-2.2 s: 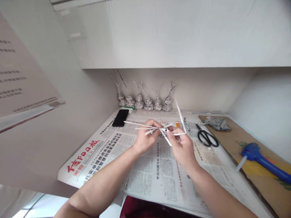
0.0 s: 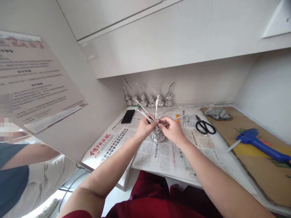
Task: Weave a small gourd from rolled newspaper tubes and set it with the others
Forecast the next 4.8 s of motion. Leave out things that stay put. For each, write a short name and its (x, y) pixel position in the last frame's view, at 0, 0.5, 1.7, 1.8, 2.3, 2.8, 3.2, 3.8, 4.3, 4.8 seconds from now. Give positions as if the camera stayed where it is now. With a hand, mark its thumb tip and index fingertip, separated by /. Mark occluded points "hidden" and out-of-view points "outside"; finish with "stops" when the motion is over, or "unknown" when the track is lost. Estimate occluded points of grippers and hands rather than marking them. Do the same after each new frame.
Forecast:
woven newspaper gourd with loose tube ends: (158, 132) (159, 133) (157, 135) (157, 135) (159, 130) (162, 123) (158, 120) (160, 123) (158, 120) (158, 121)
left hand: (161, 122)/(155, 120) (159, 130)/(156, 118) (160, 132)/(157, 123) (160, 132)/(156, 124) (163, 128)/(158, 120) (166, 122)/(162, 115) (163, 121)/(160, 115) stops
right hand: (159, 124)/(159, 122) (158, 123)/(160, 123) (158, 126)/(160, 126) (157, 126)/(160, 127) (162, 123)/(163, 122) (167, 122)/(163, 120) (162, 123)/(161, 120) (163, 121)/(164, 119) (163, 125)/(159, 124) (161, 125)/(159, 121)

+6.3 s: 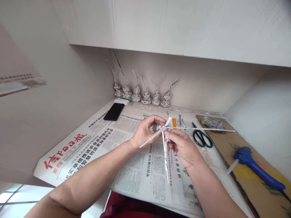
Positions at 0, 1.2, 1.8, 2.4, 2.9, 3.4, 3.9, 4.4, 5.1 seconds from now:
woven newspaper gourd with loose tube ends: (160, 128) (159, 128) (160, 129) (160, 130) (159, 128) (162, 127) (162, 128) (163, 135) (163, 138)
black-handled scissors: (201, 136) (201, 136) (201, 136) (201, 136) (200, 136) (199, 136) (202, 159) (201, 138) (192, 141)
left hand: (166, 130)/(165, 123) (163, 131)/(164, 122) (163, 131)/(164, 124) (163, 132)/(164, 124) (163, 131)/(163, 123) (165, 131)/(162, 122) (165, 132)/(163, 121) (166, 137)/(165, 125) (165, 140)/(168, 128)
right hand: (163, 131)/(171, 140) (167, 130)/(168, 126) (166, 131)/(166, 128) (166, 134)/(161, 133) (179, 128)/(175, 129) (201, 140)/(204, 143) (203, 164)/(198, 156) (209, 148)/(207, 135) (202, 147)/(203, 140)

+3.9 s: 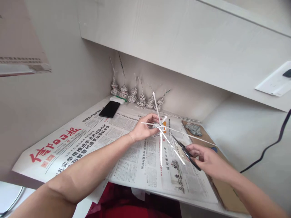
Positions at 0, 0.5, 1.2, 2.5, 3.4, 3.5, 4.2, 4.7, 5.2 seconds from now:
woven newspaper gourd with loose tube ends: (159, 127) (159, 132) (159, 135) (160, 130) (160, 132) (159, 131) (154, 122) (157, 126) (157, 126)
black-handled scissors: (186, 153) (187, 137) (181, 138) hidden (199, 143) (197, 140) (173, 143) (178, 136) (184, 137)
left hand: (161, 130)/(160, 121) (161, 134)/(162, 124) (161, 137)/(164, 128) (162, 134)/(163, 125) (161, 136)/(163, 124) (161, 134)/(162, 123) (155, 124)/(155, 116) (160, 128)/(159, 120) (160, 129)/(159, 120)
right hand: (187, 157)/(183, 151) (193, 143)/(192, 135) (188, 143)/(189, 138) unknown

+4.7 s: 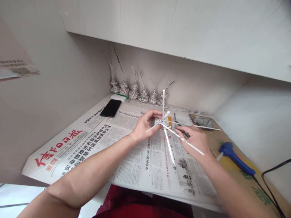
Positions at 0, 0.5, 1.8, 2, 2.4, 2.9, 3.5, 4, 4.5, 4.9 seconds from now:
woven newspaper gourd with loose tube ends: (160, 123) (160, 124) (161, 130) (160, 129) (161, 130) (160, 129) stops
black-handled scissors: (184, 133) (192, 134) (192, 134) (192, 134) (192, 134) (192, 134) (192, 134) (192, 134) hidden hidden
left hand: (163, 125)/(162, 116) (163, 127)/(162, 117) (165, 131)/(164, 119) (165, 132)/(164, 120) (167, 133)/(165, 122) (166, 131)/(164, 121) (165, 130)/(164, 120) (165, 131)/(164, 121) (163, 130)/(164, 122) (165, 131)/(165, 123)
right hand: (177, 129)/(175, 128) (168, 125)/(165, 122) (170, 127)/(165, 128) (168, 128)/(164, 128) (169, 129)/(167, 127) (170, 128)/(164, 127) (169, 129)/(164, 127) (169, 132)/(162, 127) (165, 134)/(163, 128) (166, 129)/(165, 129)

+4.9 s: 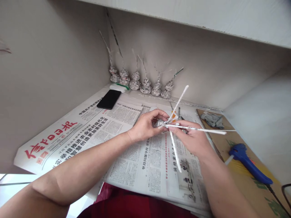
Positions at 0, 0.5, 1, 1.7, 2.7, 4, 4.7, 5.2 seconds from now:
right hand: (169, 127)/(167, 127) (168, 125)/(169, 129) (173, 121)/(172, 124) (174, 122)/(173, 120) (174, 123)/(172, 119) (173, 125)/(169, 121) (171, 126)/(168, 126) (172, 126)/(167, 125)

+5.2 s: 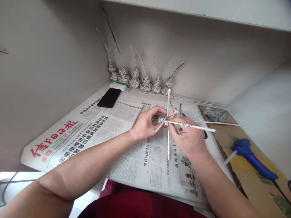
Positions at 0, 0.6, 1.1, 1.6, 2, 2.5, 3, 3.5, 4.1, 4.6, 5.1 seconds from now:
right hand: (173, 122)/(168, 122) (172, 123)/(165, 122) (173, 122)/(169, 122) (173, 122)/(170, 123) (171, 123)/(167, 122) (173, 122)/(168, 124) (171, 123)/(166, 121) (172, 123)/(170, 123) (169, 121)/(169, 117) stops

